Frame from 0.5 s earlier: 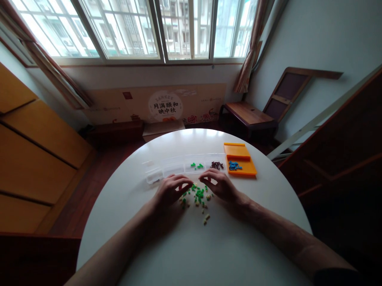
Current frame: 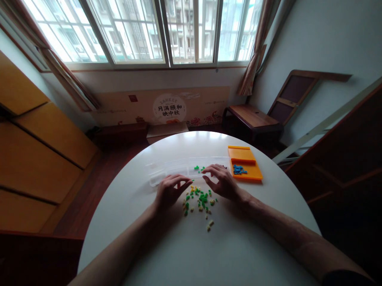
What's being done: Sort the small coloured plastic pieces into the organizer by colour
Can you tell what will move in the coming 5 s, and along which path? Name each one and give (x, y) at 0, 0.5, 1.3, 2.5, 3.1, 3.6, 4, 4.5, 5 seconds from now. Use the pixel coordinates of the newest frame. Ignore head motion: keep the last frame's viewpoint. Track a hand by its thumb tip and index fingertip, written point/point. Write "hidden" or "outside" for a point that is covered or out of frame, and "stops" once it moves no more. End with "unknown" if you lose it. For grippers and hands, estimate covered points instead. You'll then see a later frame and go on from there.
small green plastic piece: (192, 182) (199, 182) (206, 171) hidden hidden hidden hidden hidden hidden
small green plastic piece: hidden hidden hidden hidden hidden hidden (188, 196) (195, 188) (197, 182)
left hand: (192, 183)/(190, 183) (198, 184)/(197, 185) (189, 199)/(188, 198) (187, 193)/(186, 192) (188, 194)/(186, 196) (187, 192)/(185, 195) (188, 196)/(186, 198) (193, 188)/(192, 189) (190, 187)/(190, 189)
right hand: (204, 176)/(202, 175) (201, 185)/(201, 185) (207, 173)/(206, 174) (206, 171)/(206, 172) (206, 174)/(203, 174) (205, 177)/(202, 176) (204, 178)/(201, 179) (197, 192)/(197, 190) (199, 182)/(199, 182)

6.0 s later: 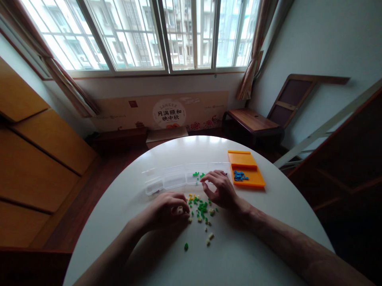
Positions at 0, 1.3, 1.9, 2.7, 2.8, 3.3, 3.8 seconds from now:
small green plastic piece: hidden hidden hidden (201, 208) (201, 207) (202, 204) (204, 179)
left hand: (189, 217)/(189, 216) (195, 199)/(193, 200) (189, 210)/(191, 209) (188, 206)/(192, 207) (189, 205)/(191, 206) (190, 200)/(191, 201) (188, 194)/(188, 196)
right hand: (204, 184)/(202, 184) (205, 186)/(203, 187) (207, 192)/(203, 193) (207, 212)/(201, 211) (206, 210)/(201, 211) (203, 208)/(202, 209) (205, 182)/(205, 181)

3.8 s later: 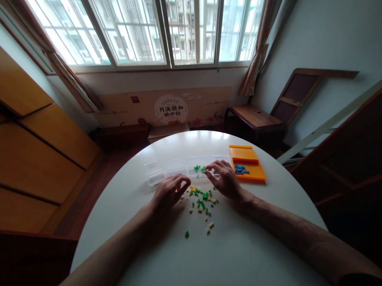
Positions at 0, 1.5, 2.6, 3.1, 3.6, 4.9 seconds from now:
small green plastic piece: hidden (205, 195) (204, 166) hidden hidden hidden
small green plastic piece: hidden hidden hidden hidden (205, 196) (206, 180)
small green plastic piece: hidden hidden hidden hidden (197, 191) (193, 168)
left hand: (188, 184)/(189, 185) (192, 194)/(194, 194) (193, 194)/(194, 193) (193, 195)/(196, 192) (194, 194)/(197, 191) (192, 168)/(193, 168)
right hand: (206, 172)/(205, 172) (209, 195)/(206, 196) (207, 168)/(205, 168) (209, 189)/(207, 190) (208, 199)/(206, 200) (208, 182)/(207, 182)

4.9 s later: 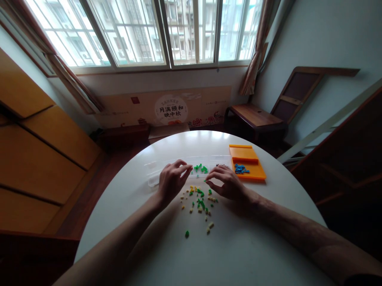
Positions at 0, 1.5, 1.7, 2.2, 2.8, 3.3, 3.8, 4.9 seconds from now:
small green plastic piece: hidden (192, 189) (193, 188) (193, 170) hidden hidden hidden hidden
small green plastic piece: hidden hidden hidden (203, 191) (203, 180) (202, 166) hidden hidden
left hand: (191, 168)/(192, 168) (190, 191)/(193, 191) (190, 189)/(192, 189) (191, 170)/(192, 170) (189, 186)/(191, 187) (189, 187)/(190, 188) (190, 190)/(192, 190) (191, 194)/(194, 192)
right hand: (207, 182)/(207, 182) (204, 193)/(203, 194) (203, 194)/(204, 192) (203, 191)/(205, 194) (205, 181)/(205, 182) (204, 168)/(203, 169) (209, 174)/(208, 177) (201, 187)/(200, 183)

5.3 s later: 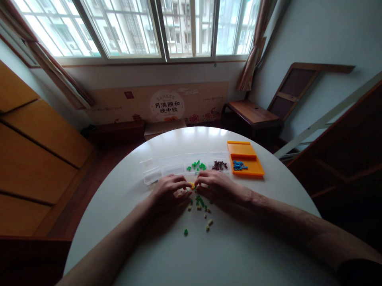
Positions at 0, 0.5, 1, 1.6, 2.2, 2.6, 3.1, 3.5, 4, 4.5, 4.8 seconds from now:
small green plastic piece: (196, 189) (195, 189) (196, 189) (195, 188) (198, 163) hidden hidden hidden hidden hidden hidden
small green plastic piece: hidden hidden hidden hidden hidden (197, 190) (198, 188) (204, 170) hidden hidden hidden
small green plastic piece: hidden hidden hidden hidden hidden hidden hidden hidden (192, 185) (186, 176) (190, 169)
left hand: (190, 191)/(192, 189) (190, 191)/(191, 189) (190, 191)/(191, 190) (190, 192)/(191, 190) (190, 191)/(192, 190) (190, 191)/(193, 190) (191, 191)/(196, 188) (191, 191)/(192, 192) (190, 188)/(192, 188) (185, 176)/(184, 176) (188, 169)/(187, 171)
right hand: (196, 188)/(196, 188) (196, 189)/(197, 189) (197, 191)/(197, 189) (197, 190)/(196, 190) (200, 165)/(199, 165) (201, 188)/(198, 187) (200, 188)/(200, 190) (204, 171)/(204, 172) (208, 174)/(209, 177) (211, 192)/(208, 192) (210, 191)/(207, 192)

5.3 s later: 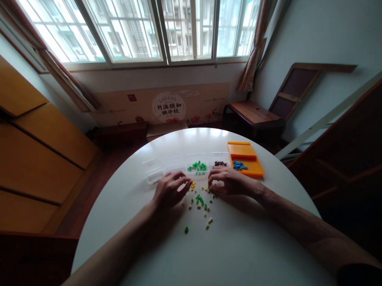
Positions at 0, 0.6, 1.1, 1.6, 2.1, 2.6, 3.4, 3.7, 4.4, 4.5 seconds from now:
small green plastic piece: (209, 188) (207, 189) (206, 181) (200, 164) hidden hidden hidden hidden hidden hidden
small green plastic piece: hidden hidden hidden hidden hidden (198, 196) (200, 196) (200, 195) (203, 170) hidden
left hand: (191, 181)/(190, 183) (193, 191)/(193, 191) (192, 191)/(193, 191) (190, 192)/(191, 192) (190, 192)/(192, 192) (193, 197)/(195, 194) (192, 196)/(194, 196) (193, 195)/(195, 192) stops
right hand: (210, 190)/(210, 190) (209, 189)/(208, 191) (207, 184)/(207, 183) (200, 165)/(200, 165) (204, 164)/(201, 163) (206, 193)/(204, 193) (201, 201)/(202, 197) (202, 196)/(201, 196) (204, 171)/(202, 171) (205, 180)/(205, 182)

